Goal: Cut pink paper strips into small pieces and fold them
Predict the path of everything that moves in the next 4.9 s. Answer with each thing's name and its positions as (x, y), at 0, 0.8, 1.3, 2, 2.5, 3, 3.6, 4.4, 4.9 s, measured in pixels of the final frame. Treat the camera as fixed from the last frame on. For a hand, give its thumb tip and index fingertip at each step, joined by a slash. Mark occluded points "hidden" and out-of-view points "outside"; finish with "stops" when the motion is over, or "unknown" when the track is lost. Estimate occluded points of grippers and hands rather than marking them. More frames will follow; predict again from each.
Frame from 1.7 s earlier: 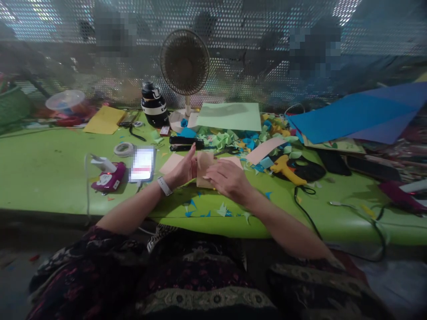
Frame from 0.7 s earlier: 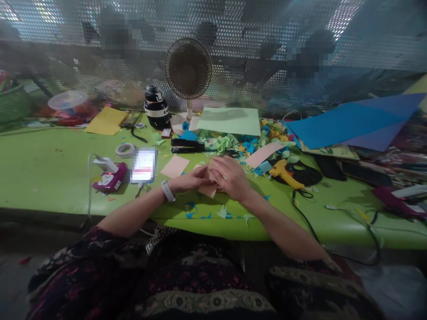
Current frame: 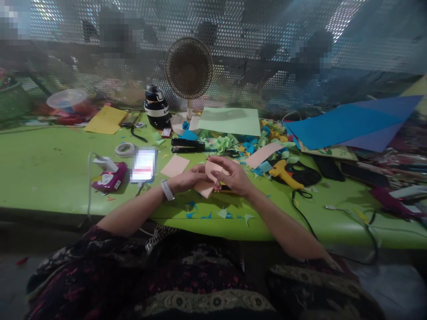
pink paper piece: (209, 180) (210, 180) (212, 171) (204, 160) (208, 152) (212, 150) (213, 149) (215, 151) (206, 154)
left hand: (216, 180)/(218, 183) (218, 180)/(219, 177) (215, 166)/(212, 173) (207, 155)/(205, 159) (213, 167)/(213, 171) (212, 170)/(210, 173) (212, 166)/(210, 171) (212, 168)/(208, 172) (206, 155)/(201, 160)
right hand: (211, 172)/(206, 160) (212, 167)/(215, 169) (214, 163)/(220, 161) (206, 171)/(211, 179) (213, 164)/(218, 174) (216, 161)/(220, 170) (212, 166)/(216, 170) (220, 168)/(221, 165) (216, 173)/(219, 172)

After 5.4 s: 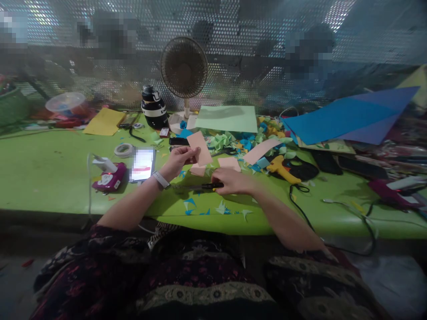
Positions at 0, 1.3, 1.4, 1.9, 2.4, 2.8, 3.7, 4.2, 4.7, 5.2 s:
pink paper piece: (199, 148) (196, 145) (196, 145) (201, 149) (199, 148) (199, 149) (209, 160) (209, 160) (210, 162) (212, 166)
black and yellow utility knife: (215, 186) (229, 153) (229, 153) (223, 159) (222, 160) (218, 164) (214, 186) stops
left hand: (200, 149)/(194, 155) (195, 145)/(191, 152) (195, 145)/(191, 152) (199, 149)/(196, 157) (198, 147)/(194, 156) (198, 147)/(193, 155) (208, 159)/(204, 165) (207, 159)/(202, 165) (208, 160)/(203, 166) (210, 164)/(205, 169)
right hand: (216, 190)/(214, 186) (239, 159)/(230, 150) (238, 159)/(229, 150) (228, 162)/(220, 156) (225, 164)/(220, 157) (223, 168)/(214, 162) (206, 168)/(213, 143) (207, 167)/(208, 145) (209, 165)/(209, 146) (214, 161)/(209, 152)

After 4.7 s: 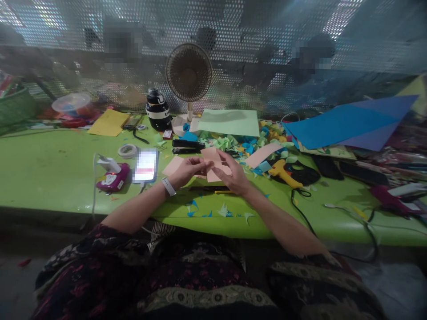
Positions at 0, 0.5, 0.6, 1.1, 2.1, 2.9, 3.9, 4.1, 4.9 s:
left hand: (211, 163)/(206, 168) (213, 166)/(208, 172) (214, 168)/(209, 173) (209, 159)/(207, 165) (206, 154)/(199, 160) (210, 160)/(212, 162) (212, 162)/(212, 164) (213, 163)/(213, 164) (216, 170)/(217, 172)
right hand: (212, 168)/(213, 149) (217, 163)/(212, 155) (218, 163)/(212, 157) (223, 155)/(221, 161) (214, 168)/(208, 157) (215, 163)/(217, 166) (215, 164)/(218, 167) (218, 161)/(222, 161) (218, 160)/(218, 163)

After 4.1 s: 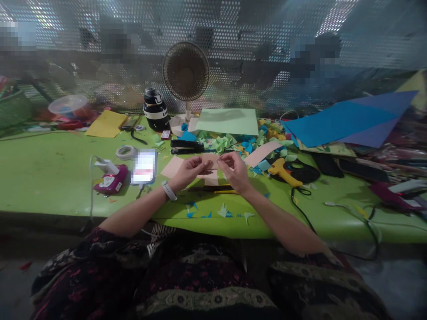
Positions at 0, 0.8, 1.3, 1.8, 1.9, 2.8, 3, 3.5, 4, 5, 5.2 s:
pink paper piece: (210, 161) (212, 165) (210, 161) (220, 153) (216, 157) (210, 160) (212, 162) (207, 166) (201, 155) stops
black and yellow utility knife: (217, 188) (217, 188) (217, 188) (217, 188) (217, 188) (217, 188) (217, 188) (217, 188) (214, 187) (231, 155) (232, 155)
left hand: (211, 163)/(212, 164) (215, 170)/(216, 172) (214, 169)/(214, 175) (207, 160)/(207, 164) (207, 160)/(208, 165) (211, 168)/(210, 172) (212, 170)/(211, 174) (208, 161)/(205, 164) (199, 149)/(196, 154) stops
right hand: (216, 161)/(220, 160) (217, 160)/(216, 163) (211, 165)/(217, 170) (219, 157)/(226, 164) (217, 159)/(223, 166) (218, 167)/(219, 168) (212, 170)/(218, 172) (207, 176)/(214, 178) (211, 191)/(206, 186) (243, 163)/(234, 153) (244, 161)/(236, 151)

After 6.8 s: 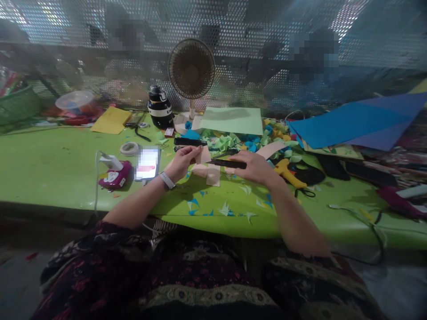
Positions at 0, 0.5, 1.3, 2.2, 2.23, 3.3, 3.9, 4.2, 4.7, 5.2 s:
pink paper piece: (204, 155) (204, 152) (202, 169) hidden hidden hidden hidden hidden hidden hidden
pink paper piece: (213, 175) (213, 175) (212, 174) (206, 172) (207, 171) (214, 163) stops
black and yellow utility knife: (227, 164) (217, 171) (213, 191) stops
left hand: (202, 148)/(199, 154) (200, 145)/(197, 152) (204, 166)/(201, 166) (210, 157)/(207, 164) (210, 157)/(207, 163) (214, 162)/(212, 166) (214, 161)/(215, 165) (216, 162)/(211, 172) (216, 163)/(220, 161) (218, 170)/(219, 157)
right hand: (230, 169)/(225, 162) (229, 176)/(218, 170) (214, 182)/(213, 173) (215, 172)/(206, 166) (217, 171)/(207, 164) (216, 161)/(219, 165) (216, 162)/(221, 165) (219, 158)/(223, 159) (218, 158)/(222, 162) (217, 160)/(221, 162)

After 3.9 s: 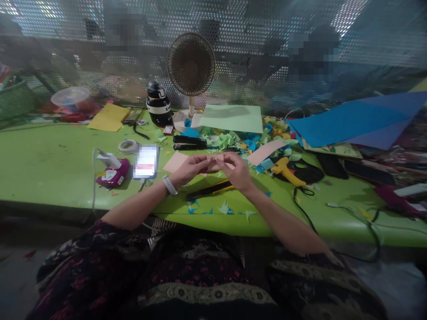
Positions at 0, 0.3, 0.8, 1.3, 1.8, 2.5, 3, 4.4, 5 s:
pink paper piece: (215, 163) (216, 164) (215, 164) (213, 163) (214, 162) (215, 158) (214, 156) (212, 157) (204, 148)
left hand: (213, 160)/(215, 163) (215, 160)/(211, 170) (216, 161)/(220, 159) (218, 168)/(219, 156) (217, 169)/(215, 157) (215, 165)/(210, 156) (215, 164)/(210, 153) (213, 158)/(207, 163) (205, 148)/(198, 153)
right hand: (216, 160)/(220, 163) (218, 156)/(223, 158) (217, 156)/(222, 161) (217, 158)/(220, 161) (215, 159)/(221, 162) (213, 163)/(216, 167) (214, 160)/(223, 168) (212, 167)/(217, 170) (222, 191)/(218, 187)

